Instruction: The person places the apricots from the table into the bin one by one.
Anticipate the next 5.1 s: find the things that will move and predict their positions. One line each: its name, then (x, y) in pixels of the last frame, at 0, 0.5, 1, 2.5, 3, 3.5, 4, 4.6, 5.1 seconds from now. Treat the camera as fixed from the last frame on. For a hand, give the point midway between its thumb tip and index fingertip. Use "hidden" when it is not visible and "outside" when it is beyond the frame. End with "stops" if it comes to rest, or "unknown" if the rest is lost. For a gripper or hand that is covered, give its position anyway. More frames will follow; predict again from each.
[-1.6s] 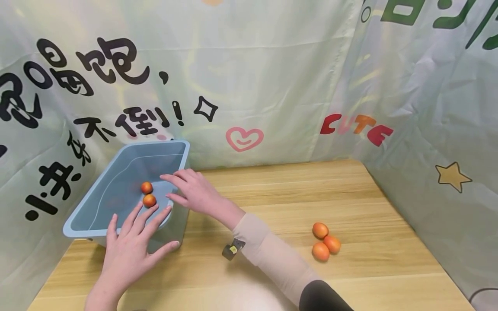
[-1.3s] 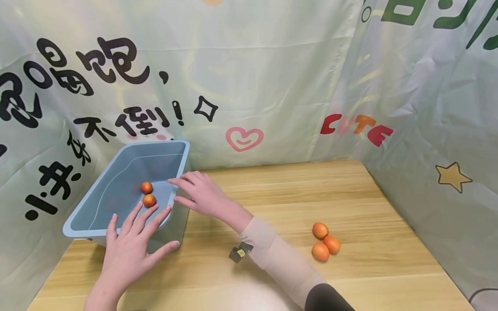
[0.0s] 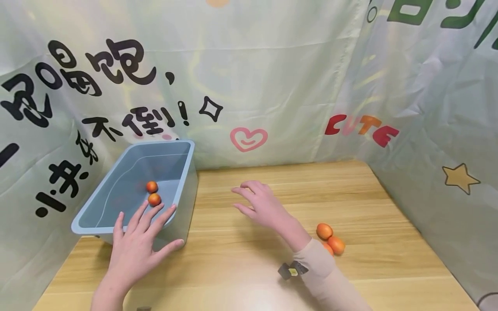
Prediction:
orange apricot: (324, 232) (324, 232) (324, 232) (324, 232) (324, 231) (323, 230) (317, 227) (309, 224) (300, 219)
right hand: (237, 199) (255, 200) (276, 202) (316, 220) (319, 230) (319, 232) (315, 225) (305, 223) (297, 220)

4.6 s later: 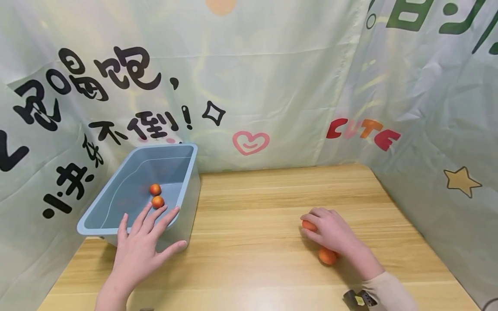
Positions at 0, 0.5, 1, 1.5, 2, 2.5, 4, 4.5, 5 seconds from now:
orange apricot: (310, 226) (301, 222) (291, 218) (279, 214) (269, 210) (258, 206) (222, 201) (206, 193) (182, 184)
right hand: (307, 226) (298, 223) (288, 219) (276, 216) (266, 209) (254, 206) (219, 203) (201, 195) (178, 185)

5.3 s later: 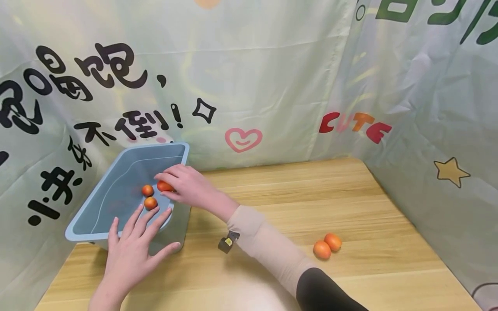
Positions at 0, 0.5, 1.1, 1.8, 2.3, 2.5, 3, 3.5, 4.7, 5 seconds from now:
right hand: (161, 186) (160, 191) (174, 194) (203, 197) (223, 203) (231, 205) (253, 214) (270, 223) (307, 239) (310, 245)

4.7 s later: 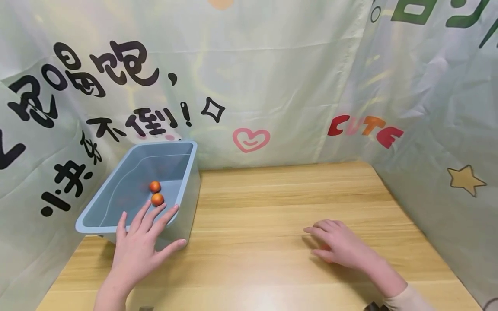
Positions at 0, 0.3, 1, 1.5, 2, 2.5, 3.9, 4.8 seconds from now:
orange apricot: (328, 253) (328, 253) (327, 248) (322, 242) (312, 239) (299, 233) (256, 213) (222, 193)
right hand: (312, 242) (316, 249) (325, 253) (318, 245) (309, 241) (295, 236) (253, 217) (218, 196)

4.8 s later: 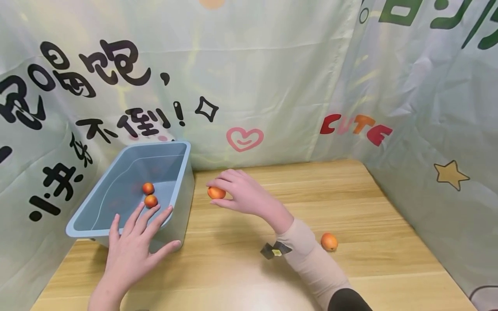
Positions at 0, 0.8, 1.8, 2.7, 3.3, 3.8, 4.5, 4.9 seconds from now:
orange apricot: (217, 192) (188, 187) (165, 185) hidden hidden hidden hidden hidden
right hand: (213, 196) (183, 190) (160, 185) (175, 189) (196, 200) (223, 202) (265, 212) (286, 222)

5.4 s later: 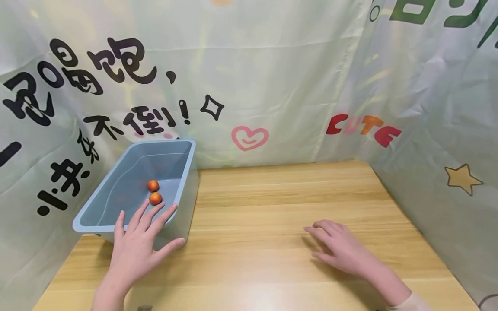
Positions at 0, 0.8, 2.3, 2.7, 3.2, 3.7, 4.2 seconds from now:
orange apricot: hidden (332, 245) (262, 203) (237, 196) (205, 185) (187, 184) (172, 182)
right hand: (313, 242) (331, 246) (261, 206) (235, 198) (202, 188) (183, 186) (169, 184)

